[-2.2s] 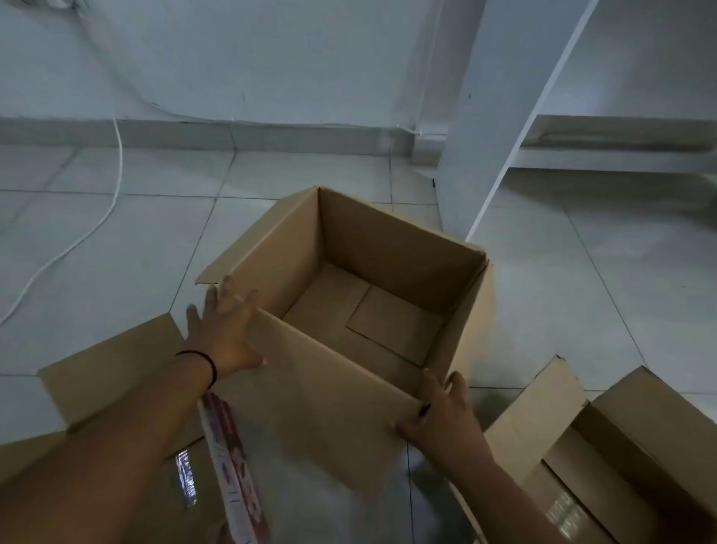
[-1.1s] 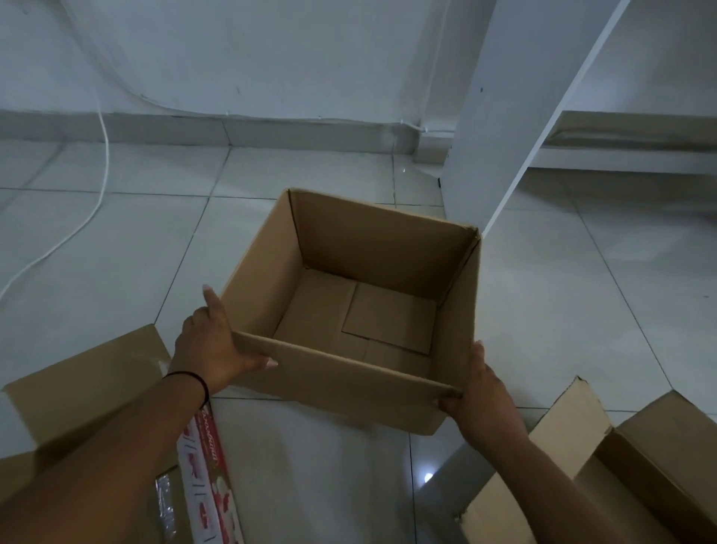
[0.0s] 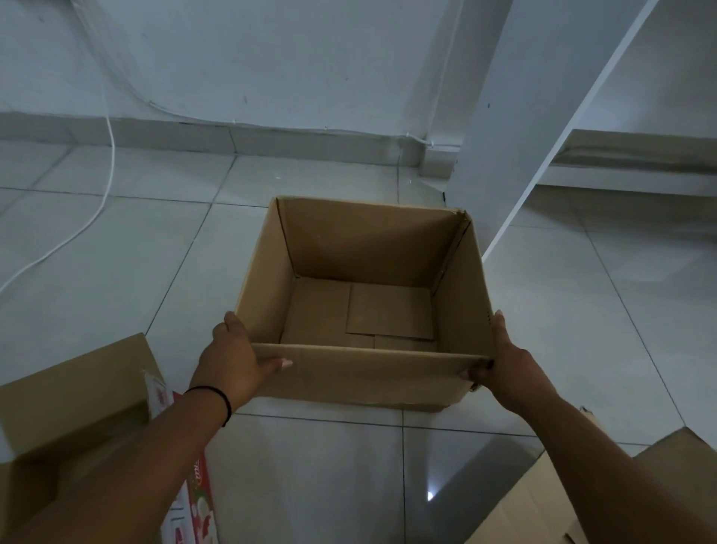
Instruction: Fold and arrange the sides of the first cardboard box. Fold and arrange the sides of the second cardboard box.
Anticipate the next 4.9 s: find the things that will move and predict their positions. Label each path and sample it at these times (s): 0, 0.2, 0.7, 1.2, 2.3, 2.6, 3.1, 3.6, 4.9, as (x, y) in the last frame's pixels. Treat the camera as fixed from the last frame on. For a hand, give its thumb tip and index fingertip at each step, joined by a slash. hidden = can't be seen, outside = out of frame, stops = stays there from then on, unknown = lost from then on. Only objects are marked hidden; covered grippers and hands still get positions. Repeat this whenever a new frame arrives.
large deep brown cardboard box: (364, 303) (367, 305) (360, 355) stops
shallow cardboard box with yellow-green print: (627, 510) (627, 510) (627, 510) (627, 510) outside outside (577, 535) (592, 540) (581, 462)
left hand: (293, 359)/(230, 308) (294, 360)/(231, 307) (332, 455)/(274, 388) outside outside outside outside outside outside
right hand: (461, 373)/(500, 309) (465, 368)/(504, 307) (544, 504)/(599, 445) outside outside outside outside outside outside

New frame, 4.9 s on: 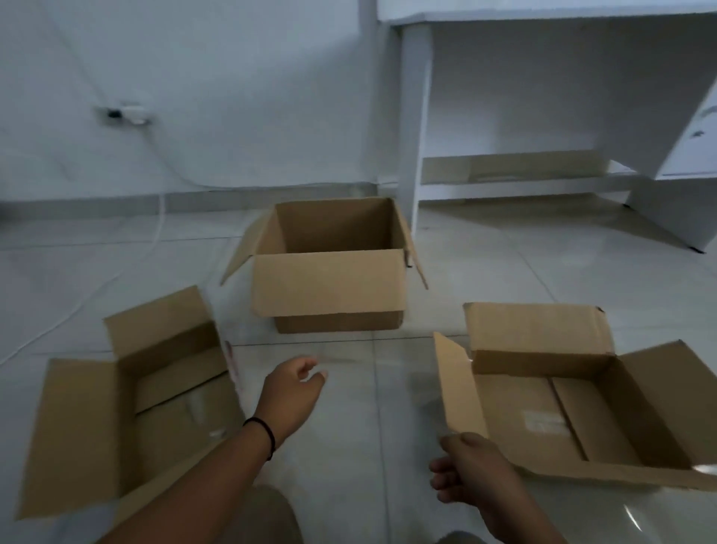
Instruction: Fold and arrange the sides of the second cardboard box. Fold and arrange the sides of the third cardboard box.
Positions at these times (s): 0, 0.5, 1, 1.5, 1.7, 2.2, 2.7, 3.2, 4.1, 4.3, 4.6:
shallow cardboard box with red and white print: (162, 409) (162, 409) (206, 419) (206, 415) (217, 409) (233, 397) (239, 403) (236, 408) (240, 421) (233, 422) (212, 432)
left hand: (325, 371)/(317, 359) (87, 432)/(81, 419) (68, 466)/(50, 477) (64, 480)/(78, 477) (97, 478)/(112, 464) (190, 459)/(192, 452) (135, 440)/(139, 429) (124, 429)/(117, 448) (70, 415)/(55, 429) (64, 421)/(62, 422) (16, 448)/(35, 445)
right hand: (441, 441)/(438, 454) (252, 424)/(262, 424) (211, 402)/(228, 384) (204, 380)/(219, 353) (242, 402)/(259, 380) (215, 447)/(218, 461) (236, 463)/(232, 461) (273, 418)/(285, 428) (304, 411)/(320, 408) (291, 405)/(298, 388) (258, 411)/(260, 396)

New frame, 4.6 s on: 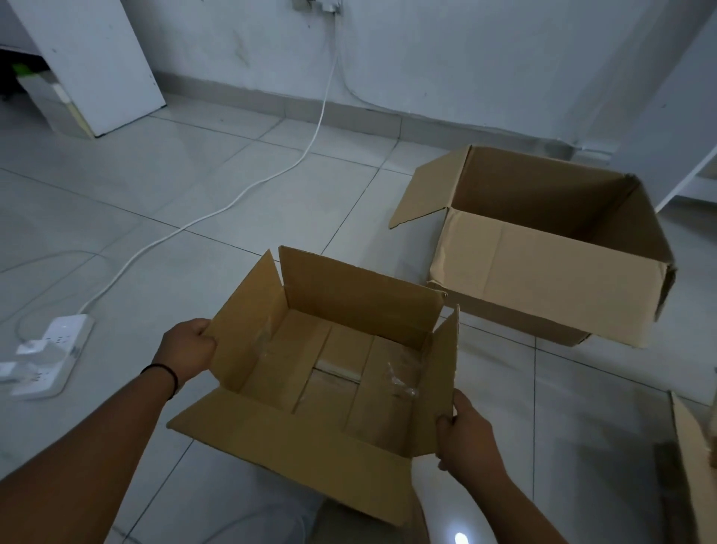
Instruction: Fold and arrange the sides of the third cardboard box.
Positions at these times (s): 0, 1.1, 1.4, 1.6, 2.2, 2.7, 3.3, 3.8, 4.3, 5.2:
shallow cardboard box with red and white print: (334, 370) (484, 250) (574, 192) (584, 164) (565, 155) (537, 205) (514, 245) (513, 252) (516, 251) (520, 221)
left hand: (205, 343)/(217, 344) (292, 158)/(315, 137) (435, 71)/(436, 61) (475, 52)/(477, 43) (496, 75)/(505, 69) (474, 138)/(470, 150) (460, 191)/(457, 187) (465, 204)/(458, 196) (470, 199)/(462, 198) (617, 293)/(611, 277)
right hand: (443, 412)/(440, 390) outside outside outside outside (710, 160)/(689, 166) (637, 235)/(633, 235) (629, 234)/(626, 240) (620, 228)/(660, 223) outside

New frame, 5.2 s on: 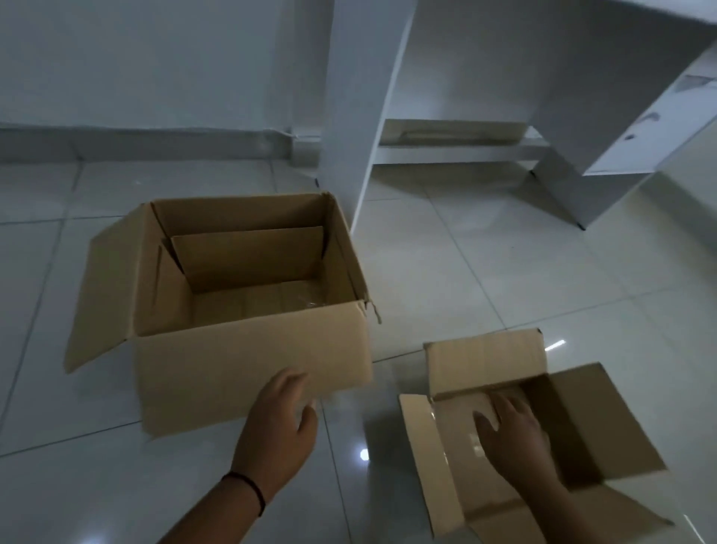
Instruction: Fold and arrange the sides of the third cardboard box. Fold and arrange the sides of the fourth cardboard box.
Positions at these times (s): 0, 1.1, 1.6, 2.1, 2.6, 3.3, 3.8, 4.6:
shallow cardboard box with yellow-green print: (515, 437) (515, 437) (513, 445) (518, 433) (526, 451) (580, 437) (341, 299) (232, 231)
left hand: (313, 400)/(310, 372) (498, 510)/(466, 462) (463, 505)/(407, 473) (465, 448)/(460, 421) (473, 458)/(483, 460) (455, 417)/(454, 393) (12, 295)/(41, 309) (62, 203)/(71, 211)
right hand: (475, 414)/(490, 393) (694, 524)/(692, 508) (643, 466)/(651, 442) (626, 476)/(666, 460) (642, 511)/(632, 515) outside (603, 291)/(579, 305) (369, 208)/(363, 214)

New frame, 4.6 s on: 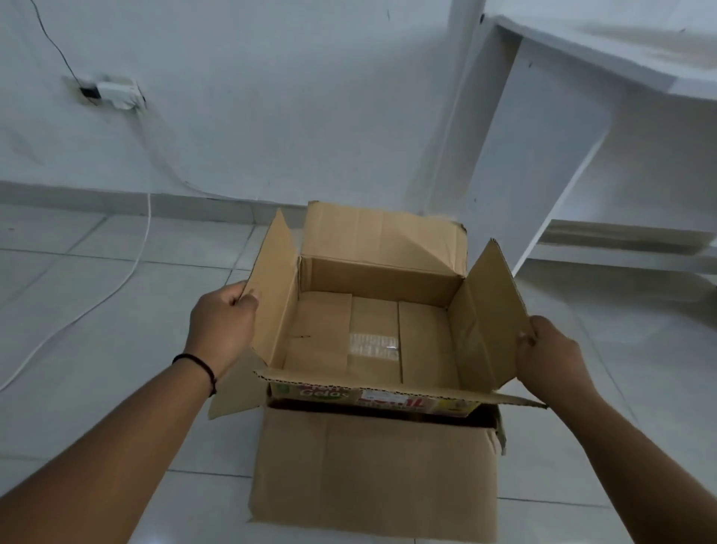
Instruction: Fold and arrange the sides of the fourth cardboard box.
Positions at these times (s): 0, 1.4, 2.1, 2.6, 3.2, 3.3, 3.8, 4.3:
large deep brown cardboard box: (375, 432) (375, 432) (375, 432) (375, 432) (375, 432) (375, 432) (371, 398) (372, 323)
shallow cardboard box with yellow-green print: (375, 325) (380, 351) (379, 358) (381, 356) (377, 367) (376, 369) (380, 361) (368, 299)
left hand: (257, 290)/(262, 298) (287, 373)/(289, 387) (287, 371)/(286, 387) (286, 365)/(285, 384) (288, 372)/(287, 388) (287, 375)/(286, 387) (325, 404)/(292, 349) (334, 332)/(296, 288)
right hand: (533, 335)/(522, 337) (475, 399)/(472, 406) (475, 389)/(473, 388) (472, 382)/(470, 400) (464, 386)/(460, 363) (461, 391)/(456, 365) (426, 424)/(467, 380) (408, 341)/(461, 310)

